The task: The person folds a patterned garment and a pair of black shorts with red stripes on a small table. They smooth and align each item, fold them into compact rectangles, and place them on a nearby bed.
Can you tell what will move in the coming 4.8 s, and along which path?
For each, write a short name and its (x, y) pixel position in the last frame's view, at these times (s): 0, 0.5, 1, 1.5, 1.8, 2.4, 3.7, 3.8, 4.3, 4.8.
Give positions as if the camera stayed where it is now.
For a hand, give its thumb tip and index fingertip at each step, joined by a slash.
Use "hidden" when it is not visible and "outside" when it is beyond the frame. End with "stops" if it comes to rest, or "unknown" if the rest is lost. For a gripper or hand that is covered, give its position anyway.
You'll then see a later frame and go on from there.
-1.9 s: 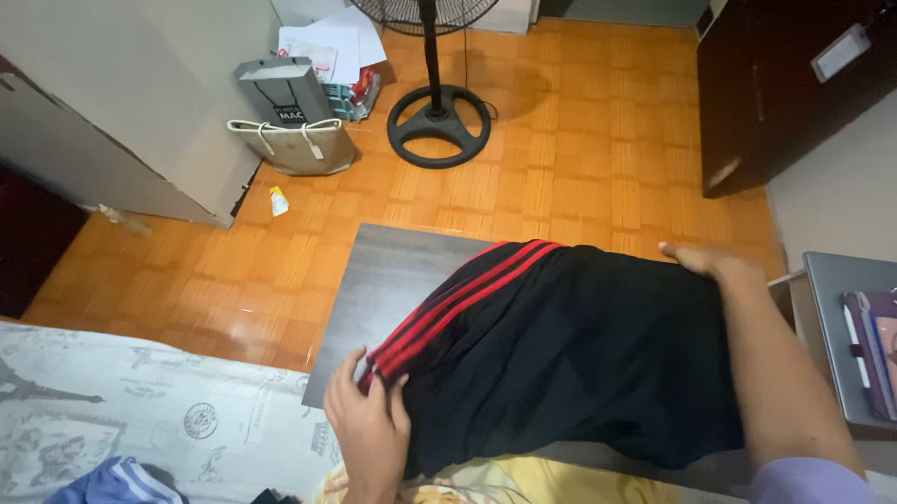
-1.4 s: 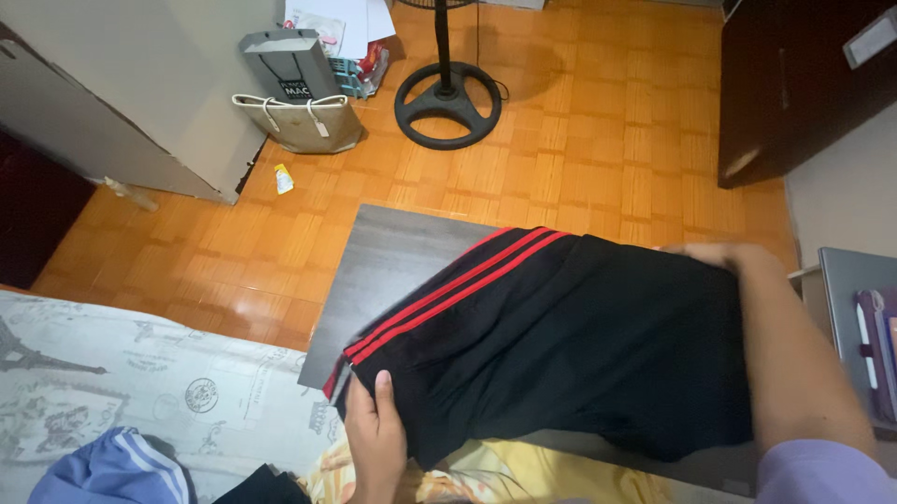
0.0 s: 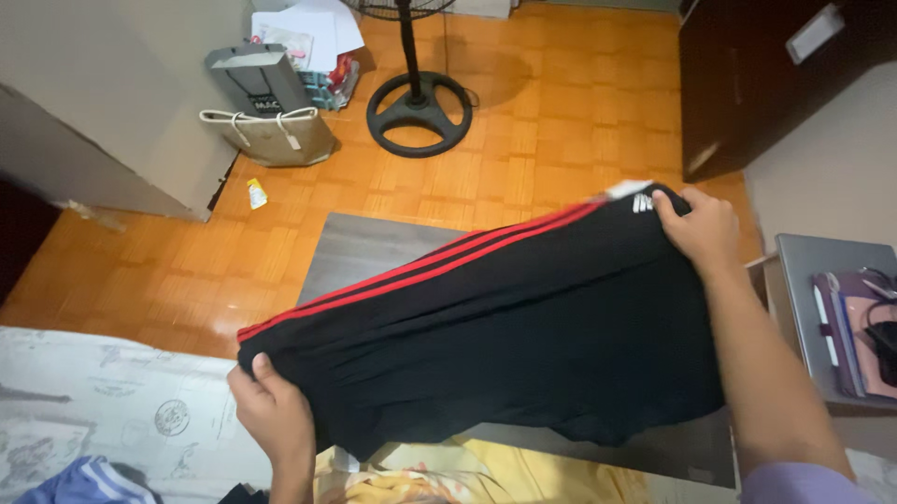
black shorts with red stripes: (505, 336) (508, 342) (508, 327) (528, 319) (546, 319) (533, 313) (524, 332) (526, 325) (531, 340) (508, 339)
left hand: (261, 359)/(258, 360) (267, 360)/(209, 365) (334, 340)/(281, 343) (363, 300)/(311, 293) (388, 262)/(340, 242) (415, 394)/(409, 321) (411, 343)/(403, 293) (427, 315)/(418, 274) (436, 322)/(416, 272) (441, 321)/(420, 270)
right hand: (656, 199)/(675, 203) (711, 257)/(746, 255) (684, 316)/(755, 338) (746, 342)/(756, 347) (794, 388)/(810, 400) (734, 409)/(701, 438) (703, 378)/(779, 363) (709, 390)/(774, 365) (740, 473)/(814, 471) (573, 303)/(597, 268)

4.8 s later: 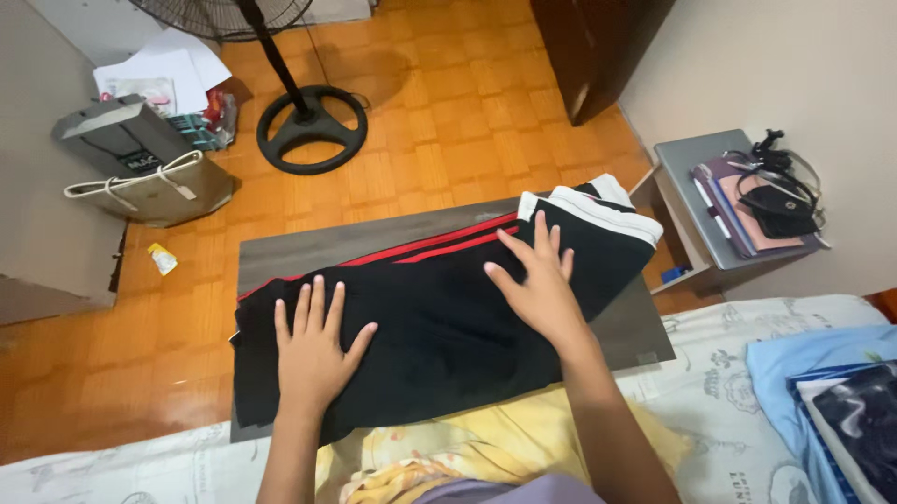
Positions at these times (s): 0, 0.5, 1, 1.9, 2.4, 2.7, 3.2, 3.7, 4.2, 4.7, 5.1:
black shorts with red stripes: (442, 322) (441, 317) (426, 305) (433, 306) (423, 302) (417, 304) (418, 300) (454, 281) (464, 278) (438, 309) (451, 319)
left hand: (372, 324)/(337, 282) (371, 322)/(338, 282) (372, 323)/(337, 284) (278, 381)/(276, 325) (292, 418)/(321, 352) (272, 393)/(300, 358) (241, 367)/(226, 304) (362, 340)/(307, 270) (375, 343)/(358, 305) (316, 429)/(255, 327) (370, 470)/(314, 331)
right hand: (490, 271)/(503, 233) (530, 340)/(570, 313) (461, 302)/(468, 268) (480, 288)/(510, 226) (473, 262)/(490, 213) (414, 381)/(436, 300) (380, 437)/(370, 353) (383, 434)/(363, 362) (356, 385)/(388, 330) (388, 450)/(369, 455) (458, 409)/(451, 404)

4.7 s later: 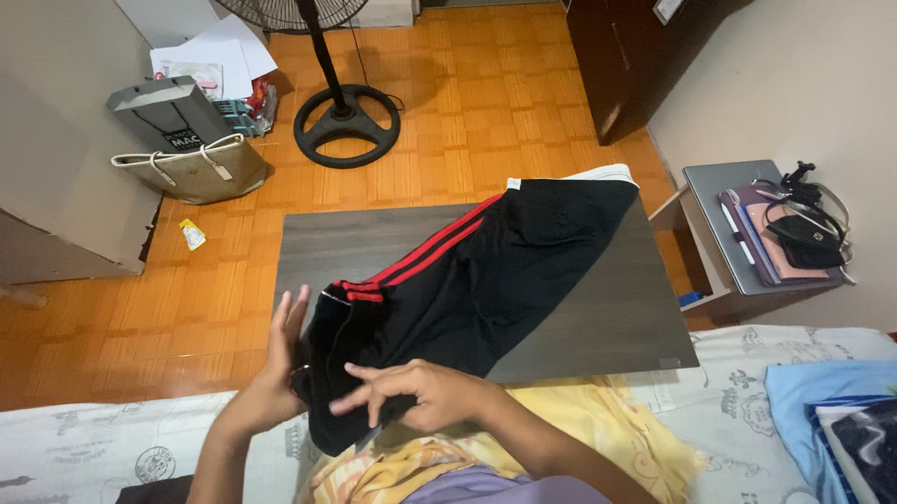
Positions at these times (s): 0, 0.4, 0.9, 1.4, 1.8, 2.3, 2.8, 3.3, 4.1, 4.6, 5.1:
black shorts with red stripes: (462, 294) (477, 301) (522, 313) (528, 332) (539, 323) (539, 298) (525, 291) (529, 290) (529, 304) (527, 304) (538, 286)
left hand: (335, 396)/(289, 293) (388, 435)/(348, 299) (497, 441)/(493, 331) (545, 276)/(554, 252) (551, 359)/(568, 326) (461, 248)/(507, 254) (491, 211)/(439, 191) (511, 219)/(487, 204) (551, 256)/(534, 223) (505, 302)/(473, 277) (504, 199)/(499, 214)
right hand: (404, 420)/(387, 422) (478, 384)/(473, 378) (527, 437)/(563, 333) (640, 499)/(635, 484) (646, 501)/(607, 482) (573, 225)/(621, 186) (570, 235)/(614, 224) (569, 219)/(591, 210) (561, 252)/(580, 193) (586, 350)/(602, 327) (609, 188)/(627, 165)

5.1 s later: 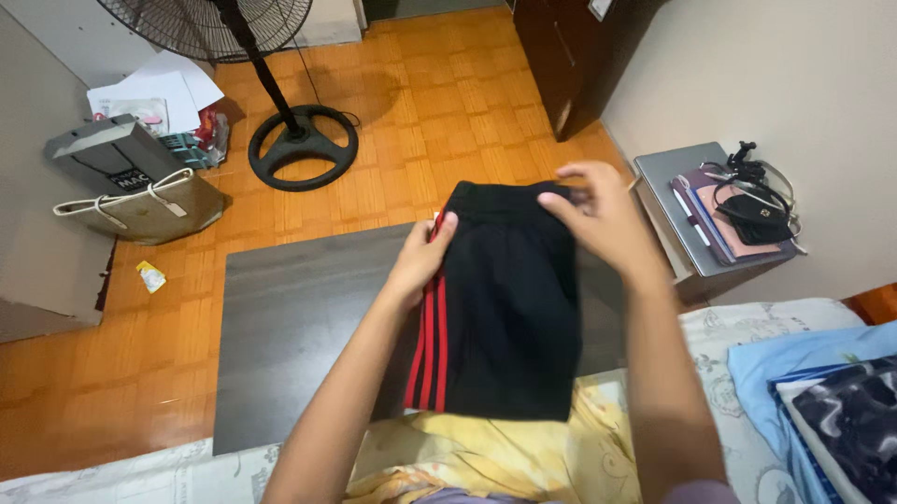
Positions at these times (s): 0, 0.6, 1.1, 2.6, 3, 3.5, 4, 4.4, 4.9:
black shorts with red stripes: (498, 305) (492, 297) (491, 310) (496, 309) (496, 309) (496, 309) (509, 322) (507, 310) (599, 373)
left hand: (454, 222)/(452, 236) (425, 229)/(433, 242) (479, 249)/(480, 215) (477, 265)/(463, 223) (482, 275)/(464, 223) (485, 277)/(466, 223) (461, 370)/(459, 329) (454, 382)/(449, 347) (424, 357)/(421, 341)
right hand: (550, 203)/(566, 177) (517, 196)/(538, 178) (498, 238)/(500, 212) (413, 353)/(441, 295) (429, 429)/(423, 384) (503, 404)/(492, 411) (535, 384)/(511, 379) (531, 346)/(515, 335) (652, 401)/(632, 368)

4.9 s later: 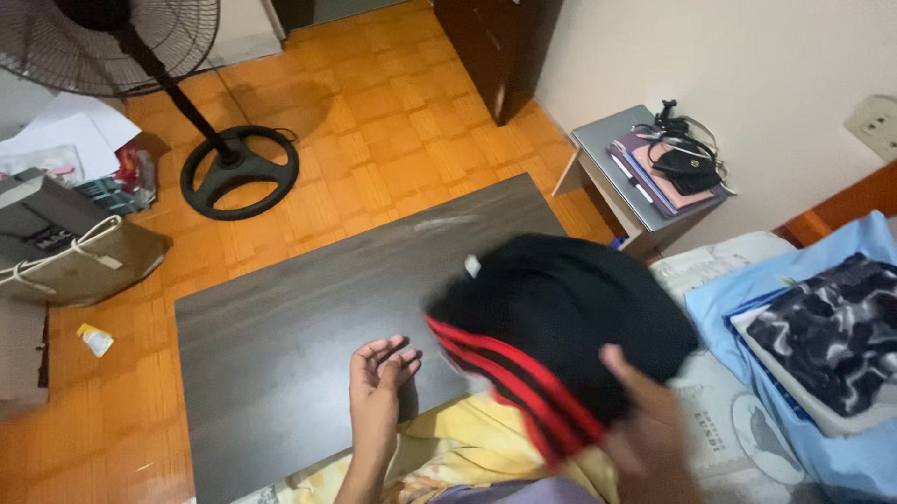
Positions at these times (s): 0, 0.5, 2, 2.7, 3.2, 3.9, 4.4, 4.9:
black shorts with red stripes: (561, 336) (869, 283) (855, 322) (856, 317) (874, 311) (868, 308) (876, 311) (696, 282)
left hand: (393, 358)/(387, 344) (371, 350)/(365, 337) (365, 347)/(354, 335) (367, 351)/(356, 337) (367, 350)/(356, 338) (370, 347)/(360, 335) (367, 349)/(359, 337) outside
right hand: (609, 350)/(588, 324) (885, 335)/(869, 318) (822, 340)/(823, 330) (722, 359)/(791, 294) (755, 337)/(847, 290) (751, 329)/(766, 292) (788, 338)/(814, 292) (565, 224)/(585, 198)

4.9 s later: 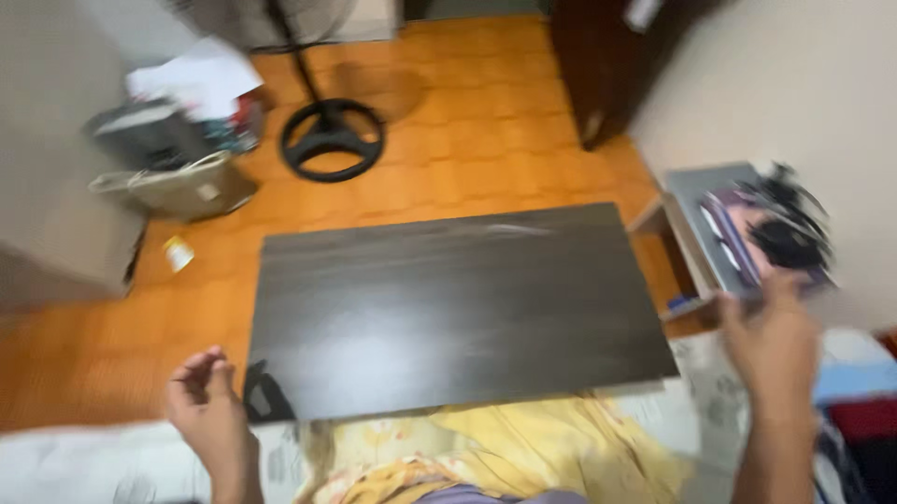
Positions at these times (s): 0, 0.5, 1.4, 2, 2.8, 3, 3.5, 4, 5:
light blue shorts with white stripes: hidden hidden (18, 455) (18, 455) (113, 420) (12, 341) (264, 208) (252, 221) (80, 496)
dark brown garment: hidden (167, 410) outside outside outside outside outside outside hidden
plain black garment: hidden outside outside outside outside outside (272, 488) outside outside
left hand: (224, 363)/(208, 359) (66, 458)/(35, 460) outside outside (46, 463)/(78, 460) outside (255, 471)/(202, 412) outside outside
right hand: (727, 304)/(767, 290) (337, 322)/(324, 299) (261, 345)/(257, 340) (264, 341)/(259, 336) (270, 356)/(259, 341) (215, 431)/(172, 335) (308, 189)/(308, 138) (327, 180)/(317, 128) (168, 401)/(134, 285)

